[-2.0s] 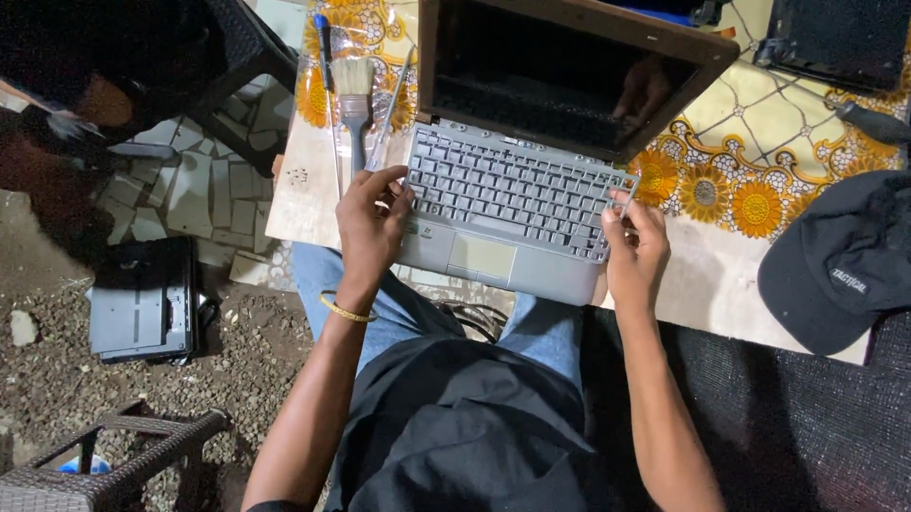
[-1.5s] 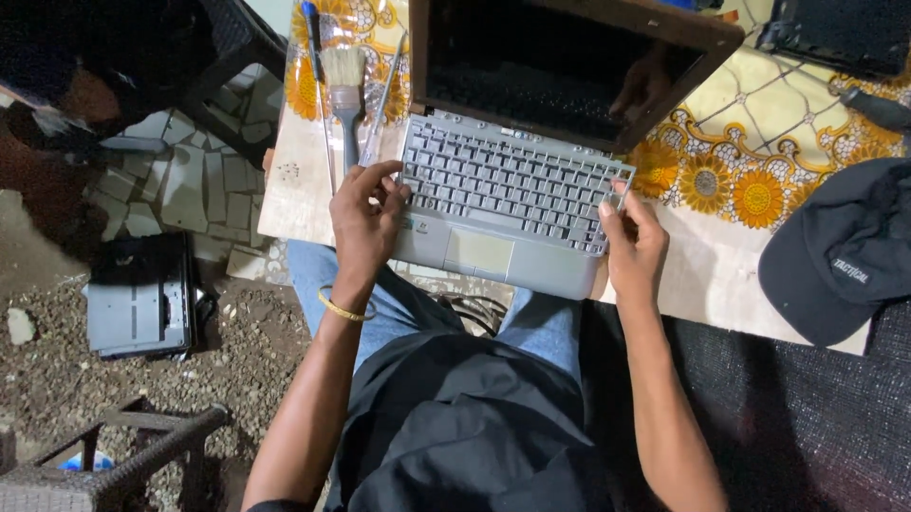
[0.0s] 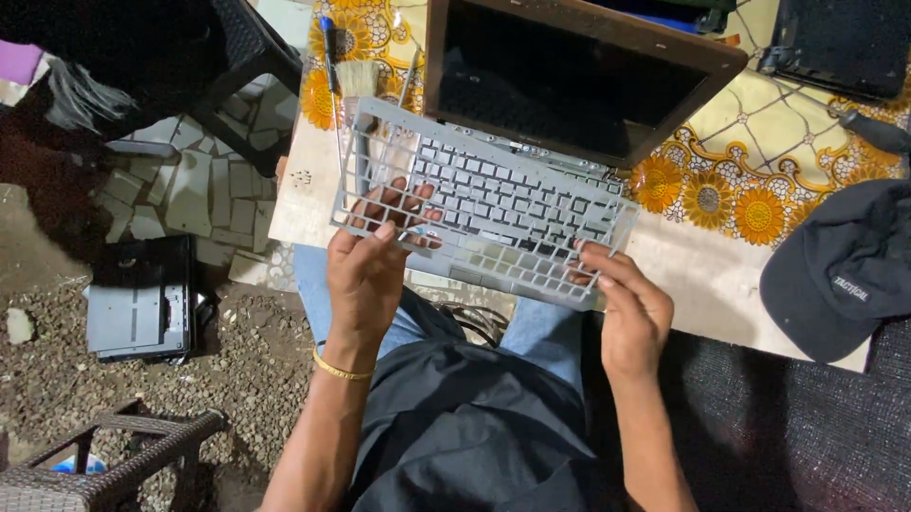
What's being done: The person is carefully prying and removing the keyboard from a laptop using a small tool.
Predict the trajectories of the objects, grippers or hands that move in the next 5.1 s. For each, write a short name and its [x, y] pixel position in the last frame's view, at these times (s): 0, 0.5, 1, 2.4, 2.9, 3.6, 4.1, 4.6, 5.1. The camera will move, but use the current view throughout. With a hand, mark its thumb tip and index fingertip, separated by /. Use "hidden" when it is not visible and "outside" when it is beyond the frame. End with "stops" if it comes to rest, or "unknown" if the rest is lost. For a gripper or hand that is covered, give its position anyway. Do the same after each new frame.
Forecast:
gray plastic keyboard grid frame: [484, 201] [535, 261] [559, 342] [524, 194] [523, 195] [522, 196] [523, 195] [534, 202] [526, 199]
left hand: [391, 227]/[401, 187] [474, 356]/[506, 306] [516, 311]/[507, 277] [435, 147]/[430, 112] [435, 152]/[431, 116] [432, 157]/[428, 117] [428, 171]/[425, 127] [438, 177]/[444, 126] [425, 169]/[429, 118]
right hand: [601, 284]/[589, 261] [627, 239]/[578, 193] [567, 292]/[519, 281] [625, 217]/[634, 197] [622, 215]/[653, 178] [627, 216]/[656, 184] [630, 222]/[659, 193] [646, 218]/[677, 187] [633, 222]/[659, 192]

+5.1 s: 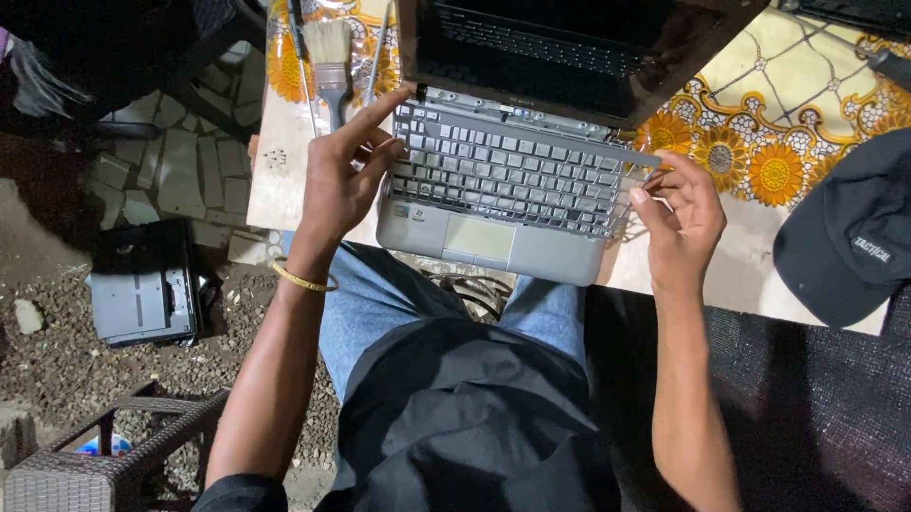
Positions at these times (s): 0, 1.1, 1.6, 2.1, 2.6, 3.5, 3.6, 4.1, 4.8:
left hand: [401, 144]/[401, 86] [394, 140]/[397, 85] [398, 137]/[396, 82] [400, 144]/[410, 106] [462, 210]/[477, 197] [501, 241]/[507, 217] stops
right hand: [633, 191]/[662, 156] [624, 185]/[651, 151] [617, 182]/[640, 144] [610, 184]/[629, 145] [625, 182]/[656, 151] [623, 176]/[648, 145] [620, 175]/[645, 143] [619, 180]/[641, 149] [619, 182]/[642, 153]

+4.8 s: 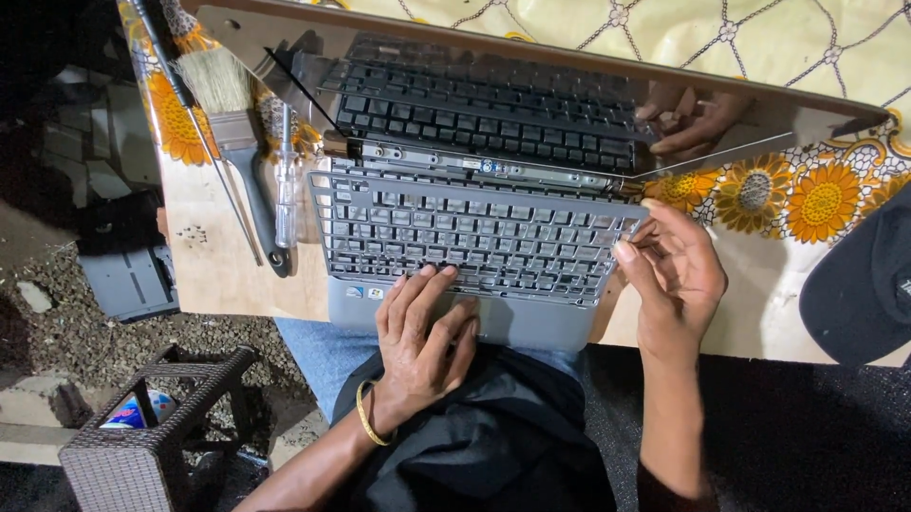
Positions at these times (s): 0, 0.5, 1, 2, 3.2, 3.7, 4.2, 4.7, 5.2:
left hand: [475, 321]/[478, 301] [475, 317]/[476, 298] [474, 315]/[473, 297] [469, 313]/[469, 295] [391, 271]/[347, 230] [395, 262]/[369, 221] [442, 284]/[385, 225] [436, 279]/[388, 227] [418, 284]/[385, 242]
right hand: [617, 245]/[650, 203] [615, 242]/[646, 198] [616, 244]/[648, 199] [620, 245]/[653, 200] [612, 231]/[639, 192] [606, 237]/[634, 201] [587, 261]/[631, 213] [591, 248]/[633, 211] [594, 263]/[646, 220]

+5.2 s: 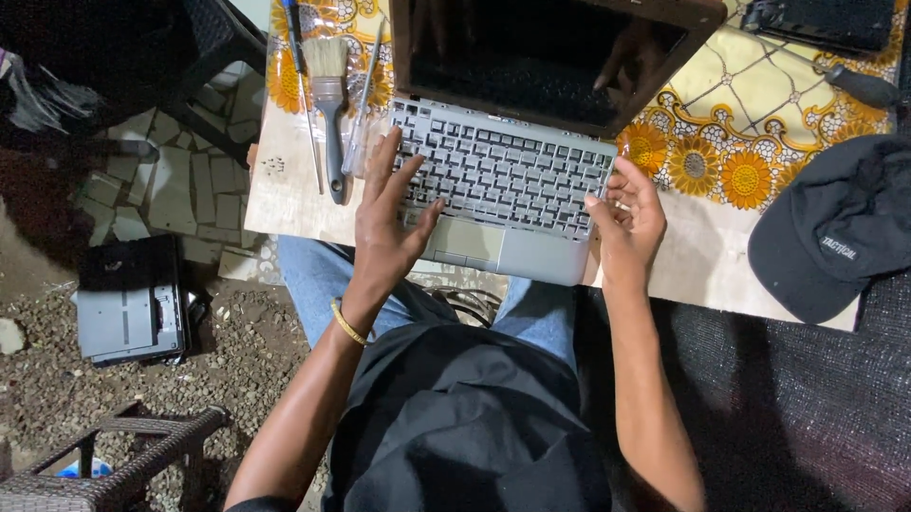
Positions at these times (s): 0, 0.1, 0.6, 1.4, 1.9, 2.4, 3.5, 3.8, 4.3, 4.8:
gray plastic keyboard grid frame: [500, 171] [501, 166] [506, 164] [546, 257] [493, 158] [500, 167] [496, 174] stops
left hand: [448, 202]/[430, 157] [443, 199]/[428, 155] [425, 191]/[415, 148] [470, 207]/[471, 161] [391, 169]/[374, 145] [389, 169]/[386, 160] [426, 190]/[408, 152] [424, 207]/[406, 167] [423, 210]/[410, 169] [512, 198]/[503, 151]
right hand: [583, 196]/[618, 163] [586, 197]/[620, 161] [600, 193]/[644, 146] [549, 164]/[548, 124] [604, 182]/[609, 160] [606, 180]/[605, 162] [600, 179]/[606, 164] [597, 195]/[608, 177] [592, 192]/[607, 173] [536, 192]/[550, 150]

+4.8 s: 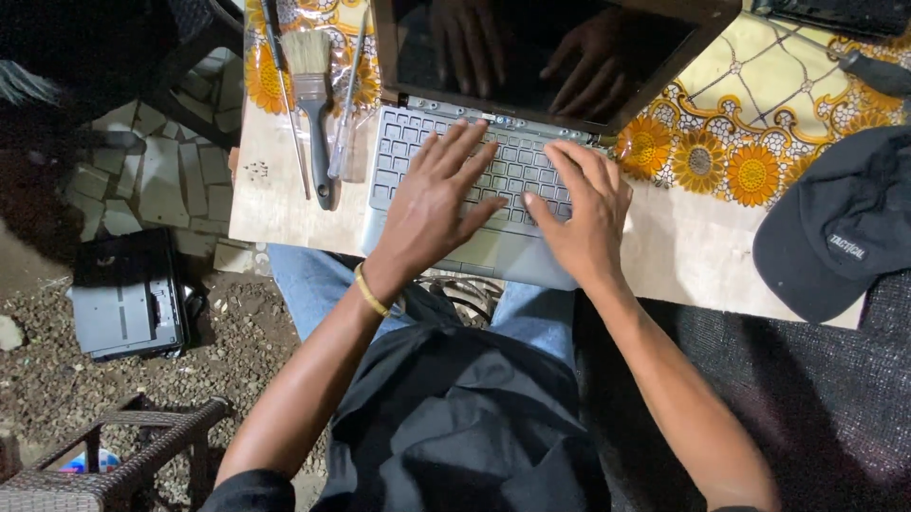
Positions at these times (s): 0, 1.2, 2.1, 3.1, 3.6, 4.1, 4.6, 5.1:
left hand: [507, 201]/[498, 151] [513, 204]/[520, 155] [480, 221]/[451, 152] [463, 172]/[408, 117] [444, 233]/[409, 172] [393, 224]/[393, 188] [394, 228]/[398, 192] [456, 248]/[465, 216]
right hand: [532, 193]/[548, 149] [505, 238]/[535, 171] [543, 217]/[579, 159] [525, 230]/[577, 154] [526, 225]/[578, 151] [569, 234]/[585, 171] [576, 236]/[587, 172] [564, 242]/[586, 171]

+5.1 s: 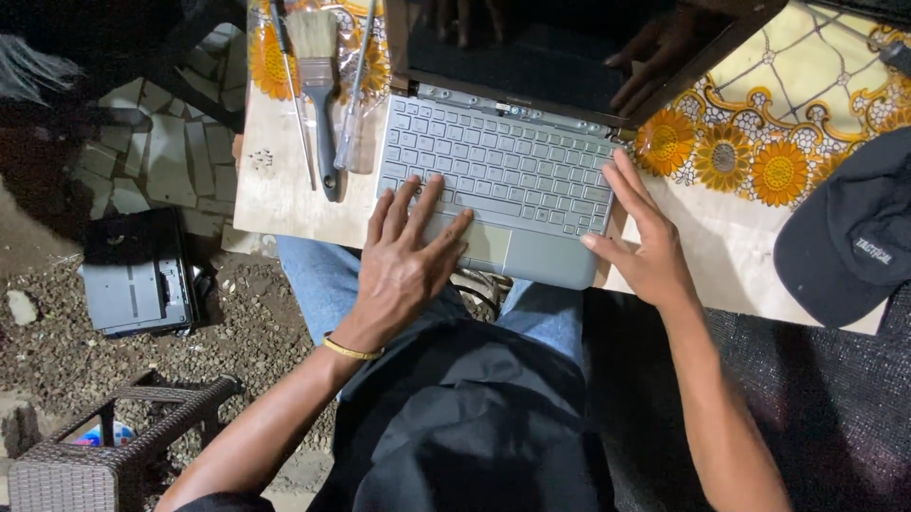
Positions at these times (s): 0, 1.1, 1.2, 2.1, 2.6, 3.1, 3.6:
left hand: [464, 245]/[474, 213] [581, 246]/[609, 215] [590, 251]/[620, 217] [589, 252]/[607, 228] [425, 244]/[416, 210] [420, 205]/[409, 178] [465, 166]/[459, 122]
right hand: [576, 242]/[602, 168] [596, 238]/[607, 167] [596, 238]/[608, 166] [590, 236]/[609, 161] [587, 222]/[606, 165] [581, 211]/[608, 158] [513, 190]/[537, 142]

